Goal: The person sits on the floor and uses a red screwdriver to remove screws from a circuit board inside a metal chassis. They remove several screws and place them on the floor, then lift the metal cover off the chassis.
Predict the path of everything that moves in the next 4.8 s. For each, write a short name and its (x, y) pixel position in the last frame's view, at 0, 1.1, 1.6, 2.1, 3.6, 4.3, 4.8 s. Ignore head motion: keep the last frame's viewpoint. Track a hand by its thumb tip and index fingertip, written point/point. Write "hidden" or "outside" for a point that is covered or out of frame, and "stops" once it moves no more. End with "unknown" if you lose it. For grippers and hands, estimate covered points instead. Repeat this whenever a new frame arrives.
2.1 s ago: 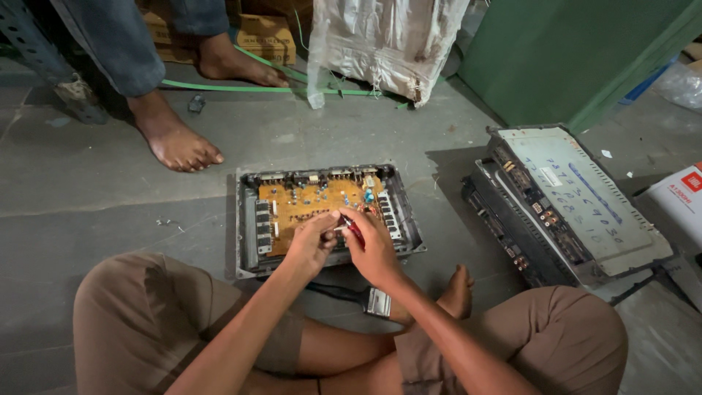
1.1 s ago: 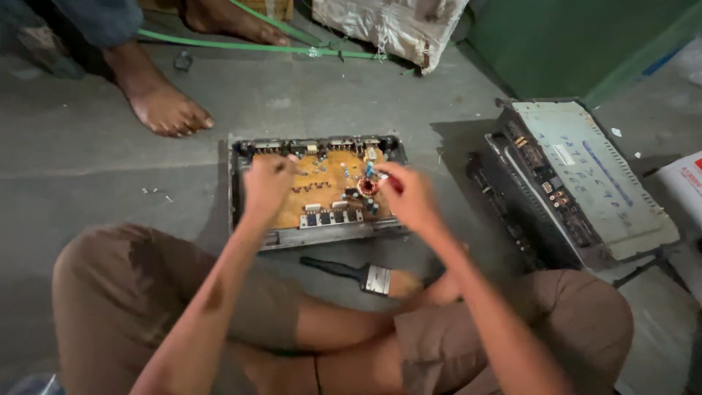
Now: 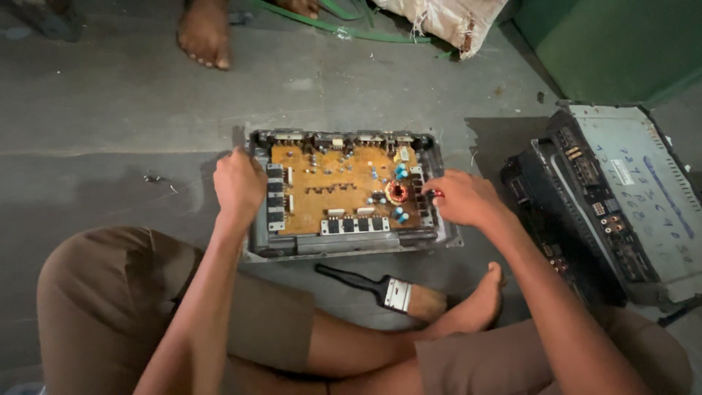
red-handled screwdriver: (434, 194) (435, 187) (428, 181) (427, 178) (429, 183) (428, 184) (437, 187)
left hand: (253, 160)/(246, 161) (260, 158)/(250, 160) (267, 152)/(252, 161) (278, 161)/(254, 157) (274, 151)/(249, 169) stops
right hand: (438, 200)/(427, 191) (441, 190)/(434, 177) (427, 182)/(441, 177) (424, 182)/(439, 177) (426, 189)/(429, 176) (429, 190)/(434, 173) (430, 188)/(444, 172)

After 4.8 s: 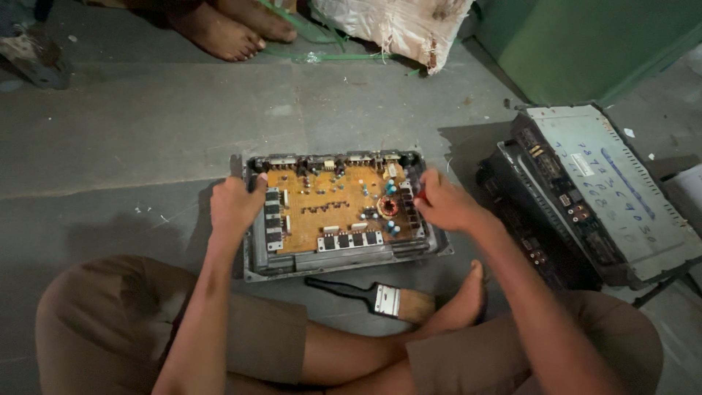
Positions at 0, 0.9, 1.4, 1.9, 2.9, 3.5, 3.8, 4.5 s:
left hand: (265, 176)/(243, 191) (264, 177)/(244, 191) (263, 180)/(244, 193) (265, 181)/(242, 197) (263, 182)/(243, 196) (262, 181)/(243, 195) (257, 181)/(242, 189) (251, 192)/(242, 191)

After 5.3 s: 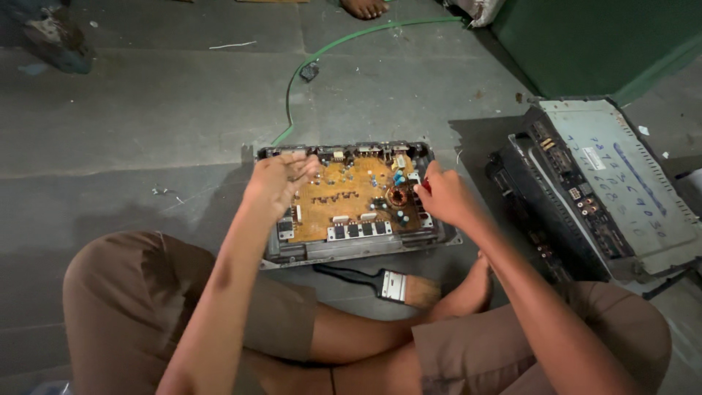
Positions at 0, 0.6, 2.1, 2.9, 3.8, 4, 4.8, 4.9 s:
red-handled screwdriver: (424, 184) (432, 166) (383, 186) (428, 158) (423, 171) (419, 171) (418, 156) (422, 161)
left hand: (287, 161)/(303, 158) (341, 172)/(340, 177) (349, 174)/(356, 183) (343, 163)/(353, 174) (320, 159)/(338, 174) stops
right hand: (417, 188)/(432, 182) (414, 163)/(423, 164) (374, 191)/(361, 173) (423, 160)/(416, 147) (424, 177)/(416, 172) (423, 179)/(416, 174) (419, 163)/(416, 148) (413, 165)/(422, 153)

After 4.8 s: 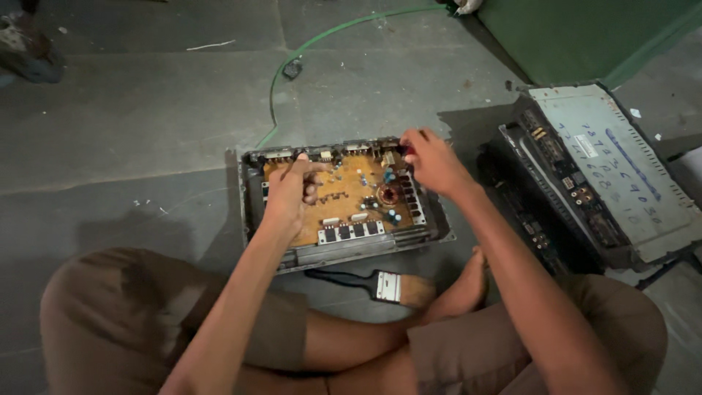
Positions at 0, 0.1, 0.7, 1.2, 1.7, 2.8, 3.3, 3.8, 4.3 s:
left hand: (305, 156)/(324, 170) (306, 156)/(323, 171) (316, 168)/(324, 178) (314, 166)/(326, 177) (333, 181)/(338, 187) (338, 193)/(328, 200) stops

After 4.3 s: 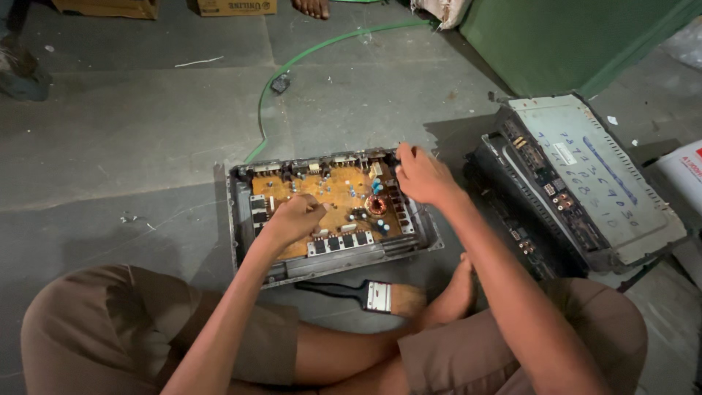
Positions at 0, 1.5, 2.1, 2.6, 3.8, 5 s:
left hand: (327, 207)/(319, 215) (319, 211)/(322, 211) (319, 209)/(319, 209) (324, 201)/(318, 204) (315, 199)/(324, 197) (317, 195)/(324, 200)

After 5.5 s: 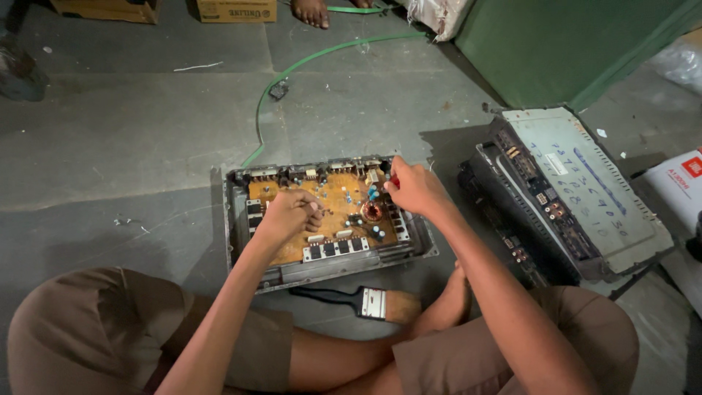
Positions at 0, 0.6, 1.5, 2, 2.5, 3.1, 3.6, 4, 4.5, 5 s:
red-handled screwdriver: (394, 181) (394, 181) (397, 177) (396, 177) (398, 170) (351, 182) (355, 183) (356, 184) (350, 188) (347, 192)
left hand: (315, 204)/(321, 209) (315, 205)/(321, 209) (314, 203)/(317, 214) (315, 203)/(317, 206) (311, 199)/(315, 198) (314, 189)/(320, 186) (320, 190)/(325, 183) (323, 194)/(326, 183) (315, 192)/(323, 184) (313, 185)/(316, 186)
right hand: (388, 185)/(397, 175) (388, 185)/(397, 175) (388, 179)/(400, 173) (388, 177)/(403, 175) (387, 169)/(400, 163) (339, 185)/(329, 178) (343, 184)/(333, 183) (342, 183)/(333, 182) (338, 196)/(333, 187) (337, 206)/(332, 189)

